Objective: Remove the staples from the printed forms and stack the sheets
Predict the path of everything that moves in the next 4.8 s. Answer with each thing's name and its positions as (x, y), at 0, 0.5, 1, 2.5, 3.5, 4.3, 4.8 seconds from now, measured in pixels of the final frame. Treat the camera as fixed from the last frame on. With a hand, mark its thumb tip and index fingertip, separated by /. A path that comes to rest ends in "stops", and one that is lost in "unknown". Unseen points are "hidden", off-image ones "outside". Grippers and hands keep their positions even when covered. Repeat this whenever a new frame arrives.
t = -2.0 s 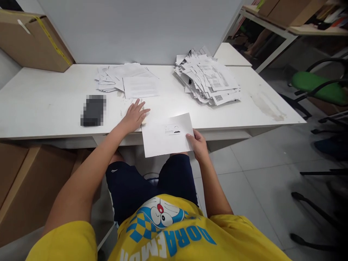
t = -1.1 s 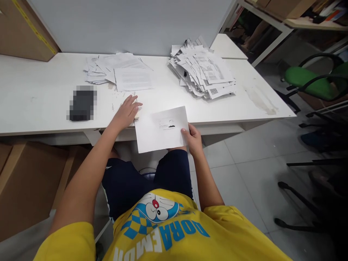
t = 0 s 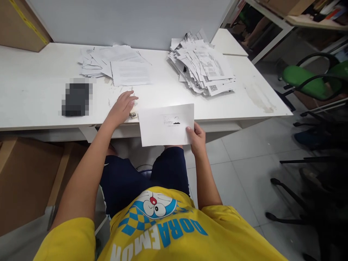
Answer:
white form with black mark: (166, 125) (204, 63) (202, 68) stops
printed text sheets: (130, 73) (130, 73) (130, 73) (138, 62) (137, 66) (131, 67) (96, 42)
left hand: (134, 100)/(139, 98) (131, 100)/(132, 91) (115, 90)/(114, 85) (122, 72)/(120, 69) (121, 68)/(114, 51) (110, 46)/(106, 35) (83, 32)/(88, 36)
right hand: (188, 126)/(186, 119) (214, 82)/(211, 80) (172, 108)/(174, 99) (149, 70)/(154, 68) (151, 67)/(159, 62) (149, 60)/(144, 63) (143, 70)/(143, 69)

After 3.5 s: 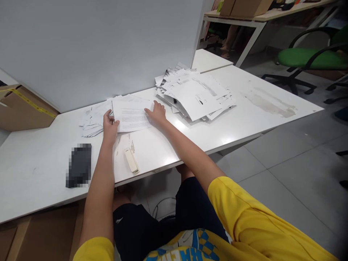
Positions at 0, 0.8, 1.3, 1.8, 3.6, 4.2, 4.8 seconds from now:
printed text sheets: (132, 116) (126, 123) (93, 115) (108, 115) (127, 111) stops
left hand: (119, 121)/(111, 110) (105, 113)/(101, 104) (82, 112)/(87, 110) (91, 116)/(91, 112) (114, 115)/(111, 114) (117, 118)/(113, 114) (113, 120)/(112, 120)
right hand: (146, 109)/(153, 102) (142, 107)/(139, 109) (139, 115)/(139, 113) unknown

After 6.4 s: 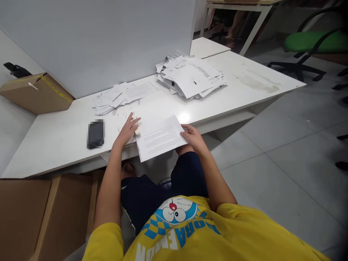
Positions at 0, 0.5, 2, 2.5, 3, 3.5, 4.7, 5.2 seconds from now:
printed text sheets: (160, 138) (161, 139) (176, 69) stops
printed text sheets: (139, 91) (139, 91) (139, 91) (139, 91) (138, 91) (136, 93) (137, 79) (131, 95)
left hand: (139, 124)/(141, 119) (138, 125)/(141, 119) (124, 119)/(130, 117) (126, 116)/(125, 111) (130, 103)/(128, 98) (129, 99)/(127, 95) (124, 104)/(123, 100) (122, 102)/(124, 98)
right hand: (180, 133)/(178, 127) (178, 131)/(177, 127) (175, 75)/(175, 68) (141, 107)/(140, 100) (147, 100)/(148, 94) (149, 97)/(146, 95) (150, 92)/(144, 83) (143, 102)/(137, 99)

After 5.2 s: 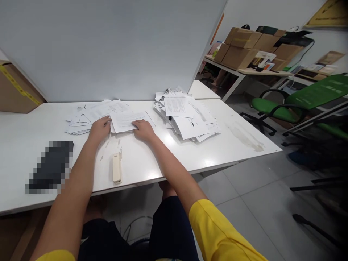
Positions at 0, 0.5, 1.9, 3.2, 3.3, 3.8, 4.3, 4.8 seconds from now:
printed text sheets: (124, 120) (125, 119) (121, 117) (123, 115) (125, 114) (128, 117) (129, 119) (143, 125)
left hand: (111, 124)/(115, 119) (117, 121)/(117, 117) unknown
right hand: (136, 130)/(130, 123) (128, 133)/(129, 123) (141, 120)/(140, 116) (143, 121)/(144, 118) (144, 121)/(144, 117) (146, 122)/(146, 118) (146, 124)/(146, 118) (158, 141)/(158, 130)

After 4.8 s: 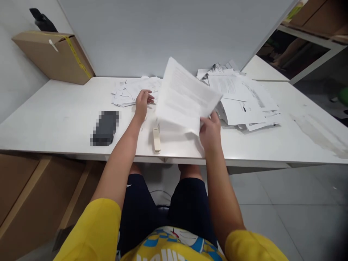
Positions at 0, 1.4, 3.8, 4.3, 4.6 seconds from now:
printed text sheets: (185, 98) (187, 170) (240, 107) stops
left hand: (149, 88)/(151, 94) (166, 135)/(172, 138) (108, 132)/(104, 114) (103, 124)/(106, 117) (106, 132)/(111, 123)
right hand: (199, 118)/(200, 106) (212, 176)/(211, 162) (243, 130)/(261, 121) (245, 129)/(260, 125) (248, 128)/(261, 126)

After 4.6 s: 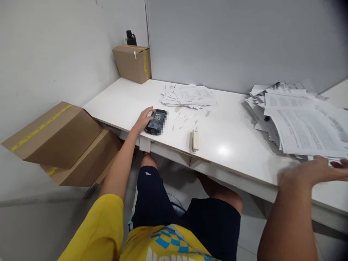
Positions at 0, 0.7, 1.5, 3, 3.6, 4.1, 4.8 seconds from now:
left hand: (152, 118)/(157, 113) (151, 123)/(158, 108) (159, 124)/(159, 107) (154, 122)/(156, 112) (154, 116)/(154, 109) stops
right hand: (312, 156)/(336, 159) (308, 157)/(334, 154) (316, 156)/(334, 161) (282, 141)/(299, 134) (185, 106)/(184, 100) (187, 103)/(185, 103) (190, 105)/(185, 104)

